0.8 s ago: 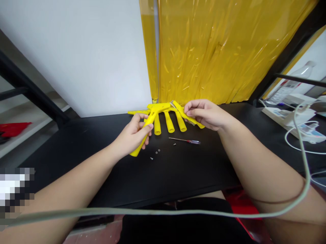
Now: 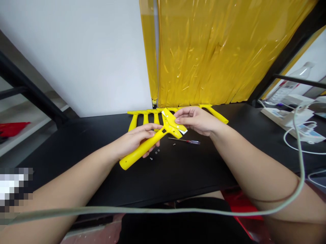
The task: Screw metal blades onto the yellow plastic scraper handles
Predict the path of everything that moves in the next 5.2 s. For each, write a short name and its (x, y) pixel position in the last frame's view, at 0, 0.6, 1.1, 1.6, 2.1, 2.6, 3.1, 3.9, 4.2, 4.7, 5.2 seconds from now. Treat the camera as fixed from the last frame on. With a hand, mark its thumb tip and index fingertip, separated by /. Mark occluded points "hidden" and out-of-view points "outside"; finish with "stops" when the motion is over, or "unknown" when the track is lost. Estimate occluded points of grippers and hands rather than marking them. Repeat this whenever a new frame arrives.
yellow plastic scraper handle: (151, 142) (151, 141) (151, 142) (151, 143) (151, 143) (153, 139) (146, 131) (146, 132) (151, 138) (162, 142) (155, 143)
yellow blade clamp plate: (175, 121) (174, 123) (173, 126) (171, 127) (170, 129) (168, 132) (158, 123) (159, 125) (164, 133) (169, 142) (169, 139)
small metal nut: (158, 150) (158, 150) (158, 150) (158, 150) (158, 150) (158, 150) (158, 150) (162, 147) (166, 126) (165, 132) (166, 131)
left hand: (156, 134)/(162, 128) (156, 134)/(162, 129) (157, 136)/(163, 131) (157, 135)/(162, 130) (158, 135)/(162, 130) (156, 142)/(167, 133) (149, 133)/(156, 125) (149, 134)/(156, 127) (152, 140)/(162, 135) (156, 146)/(168, 142) (156, 145)/(166, 139)
right hand: (174, 125)/(176, 119) (171, 127)/(175, 121) (171, 130)/(176, 123) (171, 130)/(172, 122) (171, 133)/(173, 122) (168, 138)/(171, 125) (171, 140)/(169, 138) (167, 146)/(166, 150) (169, 127)/(168, 130) (169, 131)/(167, 132) (171, 130)/(170, 130)

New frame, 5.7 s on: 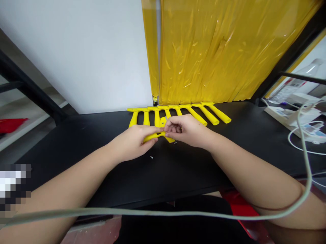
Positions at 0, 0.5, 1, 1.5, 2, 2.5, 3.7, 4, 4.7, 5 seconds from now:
yellow plastic scraper handle: (152, 136) (151, 135) (151, 134) (152, 128) (142, 138) (142, 138) (141, 135) stops
small screwdriver: (188, 140) (188, 140) (188, 140) (188, 140) (188, 140) (188, 140) (175, 127) (176, 128) (175, 116) (176, 116)
small silver screw: (175, 142) (175, 142) (175, 142) (174, 132) (171, 119) (168, 120) (158, 114) (159, 117) (158, 115) (157, 113)
left hand: (156, 139)/(165, 132) (157, 137)/(164, 128) (153, 135)/(162, 128) (153, 133)/(160, 122) (156, 124)/(154, 116) (154, 122)/(154, 115) (153, 120)/(149, 113) (154, 121)/(150, 114) (152, 120)/(148, 113) (151, 120)/(147, 113)
right hand: (167, 136)/(166, 134) (167, 133)/(171, 123) (176, 134)/(175, 133) (179, 141)/(177, 143) (171, 122)/(173, 118) (168, 122)/(171, 120) (176, 132)/(180, 132) (176, 134)/(179, 132) (177, 119)/(178, 118) (176, 119)/(179, 118)

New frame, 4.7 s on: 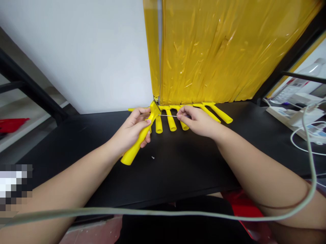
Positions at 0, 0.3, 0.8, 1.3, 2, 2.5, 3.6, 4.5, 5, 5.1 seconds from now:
yellow plastic scraper handle: (143, 134) (142, 133) (142, 133) (141, 133) (141, 132) (141, 132) (141, 132) (140, 130) (134, 127) (134, 128)
small screwdriver: (177, 116) (177, 116) (177, 115) (176, 116) (176, 115) (176, 114) (175, 116) (175, 116) (152, 154) (151, 156)
small silver screw: (159, 115) (158, 113) (159, 113) (158, 113) (157, 111) (157, 111) (157, 111) (156, 106) hidden hidden
left hand: (153, 120)/(150, 113) (153, 120)/(148, 113) (153, 120)/(148, 113) (151, 119)/(147, 112) (151, 119)/(147, 111) (152, 119)/(147, 111) (151, 119)/(146, 111) (148, 117)/(143, 109) (141, 114)/(139, 105) (142, 115)/(139, 106)
right hand: (178, 118)/(179, 118) (178, 119)/(180, 118) (177, 115)/(180, 119) (176, 119)/(179, 118) (176, 114)/(180, 121) (177, 113)/(181, 121) (175, 113)/(178, 122) (172, 115)/(177, 124) (156, 160)/(153, 159) (154, 159)/(153, 162)

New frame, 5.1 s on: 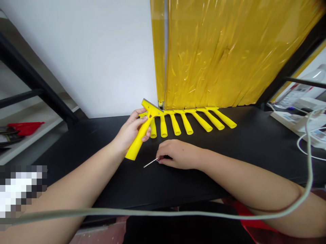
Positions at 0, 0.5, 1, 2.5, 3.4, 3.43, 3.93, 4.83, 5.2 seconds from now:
yellow plastic scraper handle: (142, 132) (145, 137) (151, 148) (151, 150) (148, 139) stops
small screwdriver: (157, 159) (177, 135) (179, 124) (179, 125) (178, 120) stops
small silver screw: (158, 161) (170, 137) (172, 126) hidden (160, 116) stops
left hand: (149, 119)/(146, 111) (155, 125)/(156, 118) (166, 134)/(166, 129) (167, 136)/(167, 132) (157, 125)/(156, 118) stops
right hand: (160, 162)/(159, 165) (172, 139)/(171, 142) (173, 127)/(174, 128) (173, 132)/(178, 126) (179, 123)/(179, 124) (179, 124)/(178, 124) (178, 123)/(179, 124) (177, 120)/(178, 127) (177, 119)/(180, 125)

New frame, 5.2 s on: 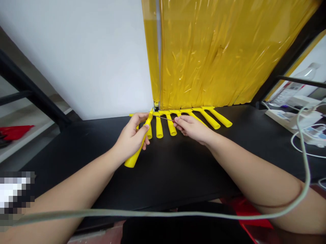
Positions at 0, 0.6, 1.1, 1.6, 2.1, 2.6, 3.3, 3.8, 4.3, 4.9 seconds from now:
yellow plastic scraper handle: (142, 140) (140, 139) (140, 137) (140, 138) (137, 130) (112, 121) (110, 120) (115, 125) (120, 129) (122, 128)
left hand: (151, 125)/(150, 118) (149, 124)/(147, 118) (150, 125)/(145, 120) (150, 125)/(146, 121) (147, 127)/(145, 117) (118, 123)/(116, 113) (112, 116)/(106, 112) unknown
right hand: (172, 119)/(176, 126) (170, 120)/(175, 123) (170, 122)/(175, 123) (170, 122)/(175, 129) (171, 118)/(180, 129) (172, 124)/(172, 129) (171, 126)/(172, 131) (170, 127)/(172, 133) (170, 128)/(173, 133) (173, 124)/(174, 128)

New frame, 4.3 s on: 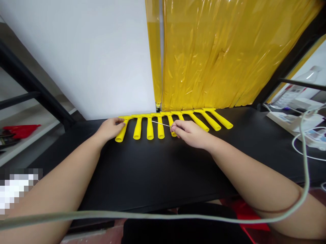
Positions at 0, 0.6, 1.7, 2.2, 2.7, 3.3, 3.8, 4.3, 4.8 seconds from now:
yellow plastic scraper handle: (123, 129) (125, 129) (127, 118) stops
small screwdriver: (171, 126) (173, 122) (222, 104) (208, 111) (208, 110) (206, 113) (223, 109) stops
yellow plastic scraper handle: (210, 120) (210, 120) (210, 120) (216, 125) (213, 123) (208, 121) stops
left hand: (125, 124)/(124, 122) (132, 122)/(131, 117) (142, 131)/(144, 123) (143, 133)/(145, 125) (143, 133)/(145, 125) (143, 133)/(144, 125) (137, 124)/(140, 120) (133, 125)/(135, 120) (138, 129)/(139, 124)
right hand: (171, 129)/(174, 134) (174, 125)/(175, 129) (217, 110)/(218, 110) (203, 118)/(208, 116) (204, 116)/(208, 116) (207, 122)/(207, 120) (219, 119)/(220, 118) (216, 120)/(219, 119) (214, 116)/(219, 117)

